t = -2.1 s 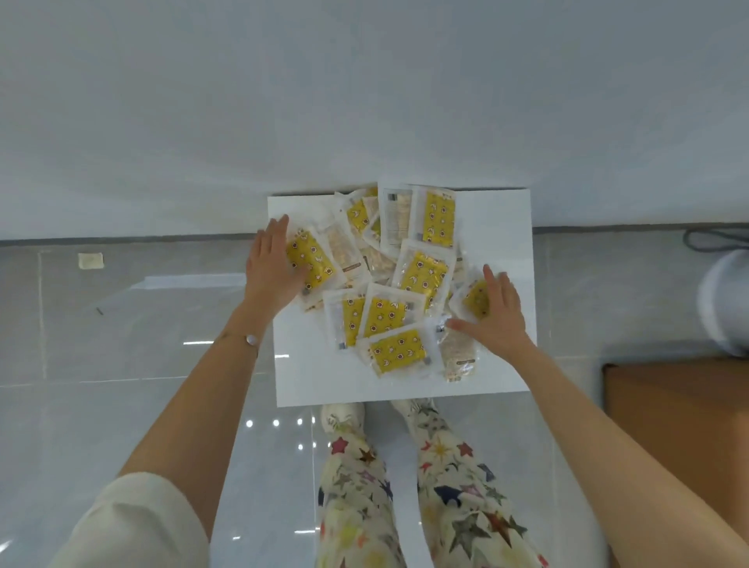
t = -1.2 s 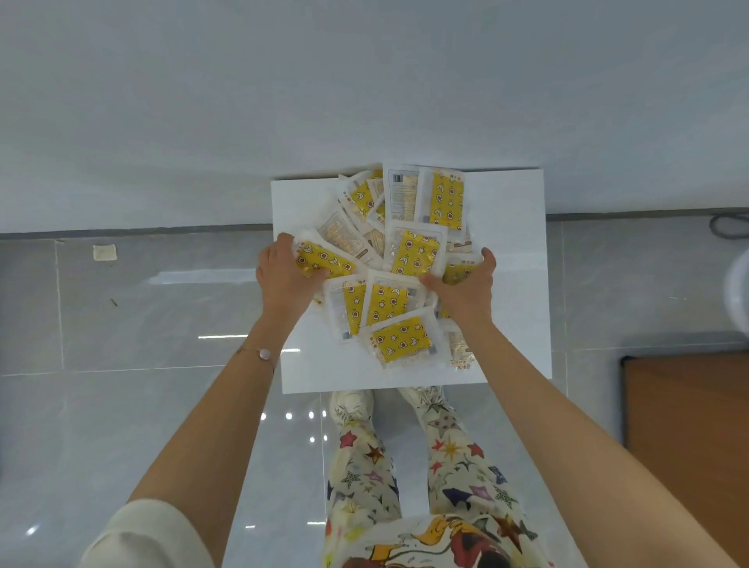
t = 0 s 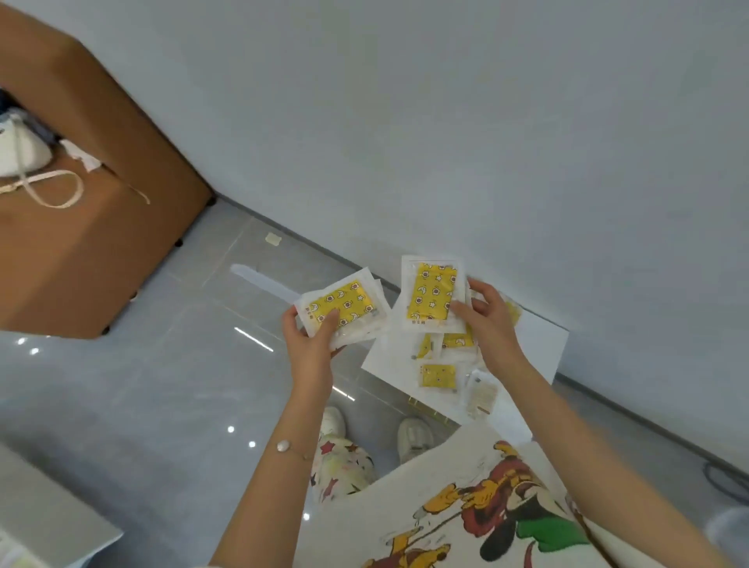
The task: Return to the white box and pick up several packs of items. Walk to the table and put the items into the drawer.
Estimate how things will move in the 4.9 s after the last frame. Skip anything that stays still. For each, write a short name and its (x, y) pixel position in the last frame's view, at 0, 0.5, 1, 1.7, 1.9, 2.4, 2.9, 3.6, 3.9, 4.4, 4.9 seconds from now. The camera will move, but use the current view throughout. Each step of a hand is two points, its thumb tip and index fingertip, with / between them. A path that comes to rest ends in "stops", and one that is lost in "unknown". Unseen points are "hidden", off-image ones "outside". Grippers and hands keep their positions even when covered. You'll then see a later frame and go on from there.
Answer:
bunch of yellow and white packets: (342, 307) (12, 419) outside outside outside outside outside stops
bunch of yellow and white packets: (432, 294) (124, 332) outside outside outside outside outside outside stops
left hand: (335, 311)/(307, 300) (5, 428)/outside outside outside outside outside outside outside outside outside outside
right hand: (450, 303)/(461, 282) (131, 334)/(136, 304) outside outside outside outside outside outside outside outside outside

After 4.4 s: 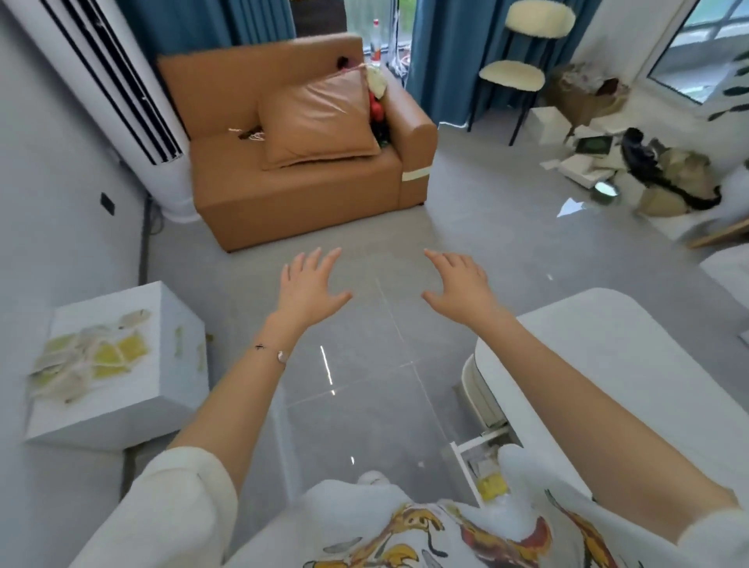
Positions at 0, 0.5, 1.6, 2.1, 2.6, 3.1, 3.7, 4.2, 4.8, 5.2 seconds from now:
bunch of yellow and white packets: hidden hidden (110, 353) (110, 353) (112, 354) (118, 360) (18, 342) (13, 383) (213, 533) outside
bunch of yellow and white packets: hidden hidden (133, 343) (133, 343) (131, 340) (139, 324) (34, 300) outside outside outside
left hand: (350, 288)/(335, 245) (257, 252)/(233, 225) (47, 300)/(1, 313) (58, 337)/(28, 361) (117, 350)/(96, 385) (123, 357)/(120, 367) (22, 339)/outside (8, 377)/(3, 411) (208, 527)/(254, 552) outside
right hand: (424, 289)/(430, 247) (313, 231)/(310, 200) (112, 216)/(87, 205) (98, 275)/(77, 273) (131, 341)/(115, 318) (141, 317)/(129, 310) (30, 290)/(14, 290) outside (37, 567)/outside outside

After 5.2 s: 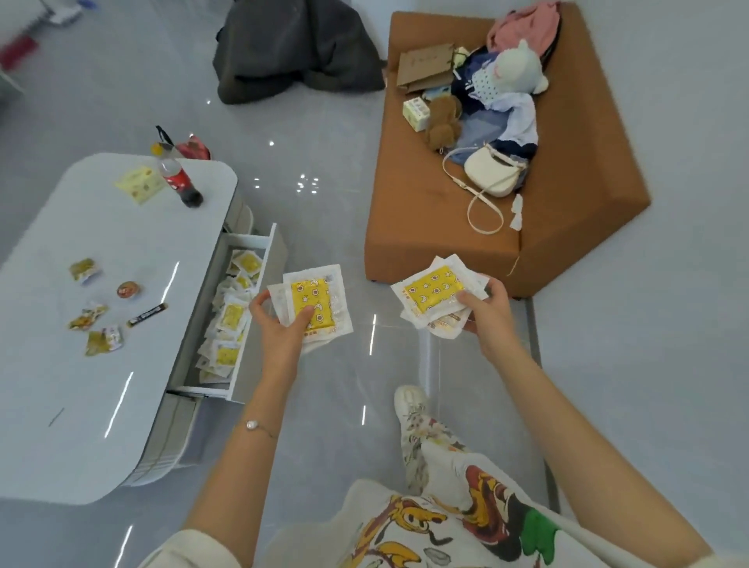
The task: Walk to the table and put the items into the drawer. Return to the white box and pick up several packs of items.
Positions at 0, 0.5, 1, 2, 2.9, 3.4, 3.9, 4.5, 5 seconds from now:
bunch of yellow and white packets: (312, 305) (244, 273) (189, 284) (216, 315) (187, 234) hidden hidden hidden hidden
bunch of yellow and white packets: (437, 292) (342, 203) (244, 203) (243, 262) (199, 177) hidden hidden hidden hidden
left hand: (313, 307)/(274, 290) (247, 277)/(207, 285) (193, 288)/(173, 299) (215, 317)/(197, 333) (125, 326)/(69, 370) (264, 546)/outside outside outside outside
right hand: (457, 296)/(470, 280) (357, 190)/(357, 173) (251, 190)/(250, 180) (243, 254)/(239, 243) (68, 245)/(0, 249) (116, 497)/(29, 566) outside outside outside

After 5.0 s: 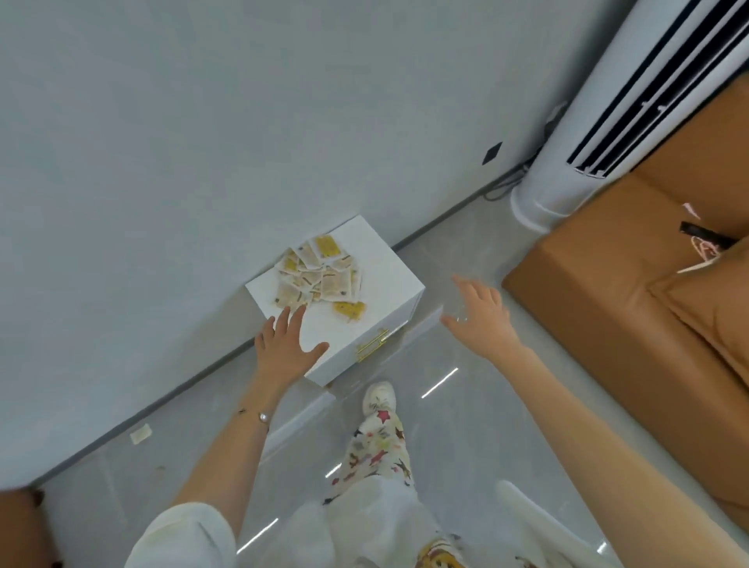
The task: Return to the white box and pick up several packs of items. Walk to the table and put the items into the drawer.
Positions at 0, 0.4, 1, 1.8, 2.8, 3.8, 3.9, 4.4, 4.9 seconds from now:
bunch of white printed packets: (289, 295) (289, 295) (288, 295) (294, 290) (296, 304) (234, 366) (214, 413) outside outside
bunch of yellow and white packets: (326, 246) (326, 246) (326, 246) (337, 245) (344, 249) (247, 273) (224, 308) outside outside
left hand: (326, 340)/(300, 305) (317, 288)/(290, 271) (304, 290)/(276, 305) (302, 289)/(294, 292) (301, 304)/(285, 311) (236, 372)/(195, 395) (218, 418)/(173, 452) outside outside
right hand: (445, 315)/(457, 273) (388, 253)/(392, 228) (327, 256)/(338, 242) (344, 260)/(342, 254) (348, 260)/(351, 248) (266, 272)/(249, 251) (249, 305)/(226, 287) outside outside

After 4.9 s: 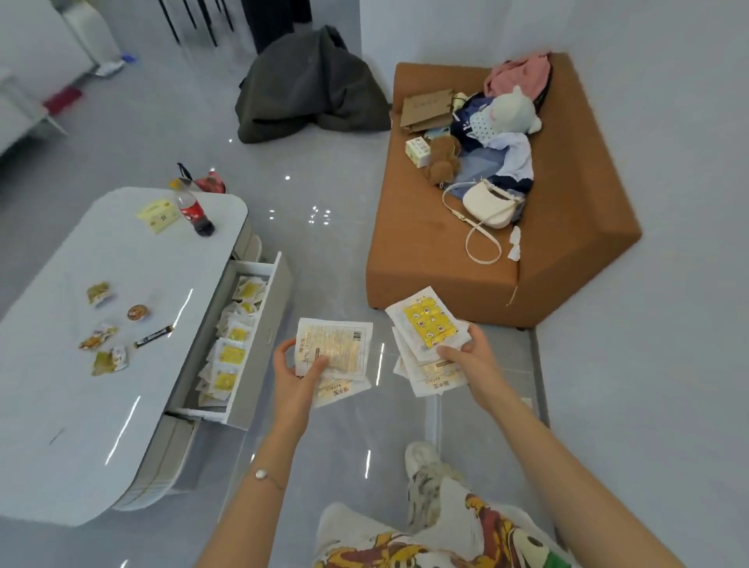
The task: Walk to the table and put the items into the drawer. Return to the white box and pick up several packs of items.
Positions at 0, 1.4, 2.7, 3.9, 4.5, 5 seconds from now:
bunch of white printed packets: (334, 354) (198, 324) hidden hidden hidden hidden
bunch of yellow and white packets: (428, 334) (229, 253) hidden hidden hidden hidden
left hand: (328, 357)/(302, 338) (197, 324)/(185, 340) (156, 327)/(133, 340) outside outside outside
right hand: (435, 350)/(446, 329) (242, 253)/(236, 243) (176, 284)/(161, 278) outside outside unknown

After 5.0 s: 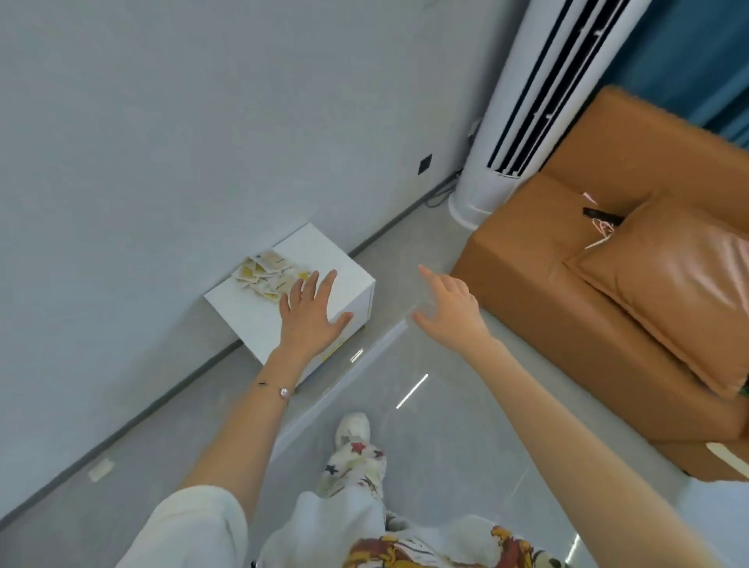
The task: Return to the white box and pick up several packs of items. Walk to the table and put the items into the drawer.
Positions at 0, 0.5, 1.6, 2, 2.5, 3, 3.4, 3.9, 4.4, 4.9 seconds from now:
bunch of white and yellow printed packets: hidden hidden (270, 292) (274, 289) (271, 288) (257, 287) (247, 288) (170, 475) outside outside
bunch of white and yellow printed packets: hidden (281, 252) (296, 290) (321, 272) (314, 268) (301, 248) (282, 232) (176, 359) outside outside
left hand: (348, 311)/(329, 271) (281, 262)/(255, 247) (279, 291)/(257, 301) (279, 287)/(266, 297) (272, 295)/(268, 299) (250, 299)/(238, 299) (241, 301)/(222, 309) (181, 504)/(156, 531) outside outside
right hand: (413, 309)/(425, 262) (339, 230)/(340, 202) (299, 286)/(308, 269) (327, 271)/(328, 266) (320, 263)/(318, 261) (304, 238)/(303, 237) (285, 222)/(275, 215) (179, 342)/(151, 337) outside outside

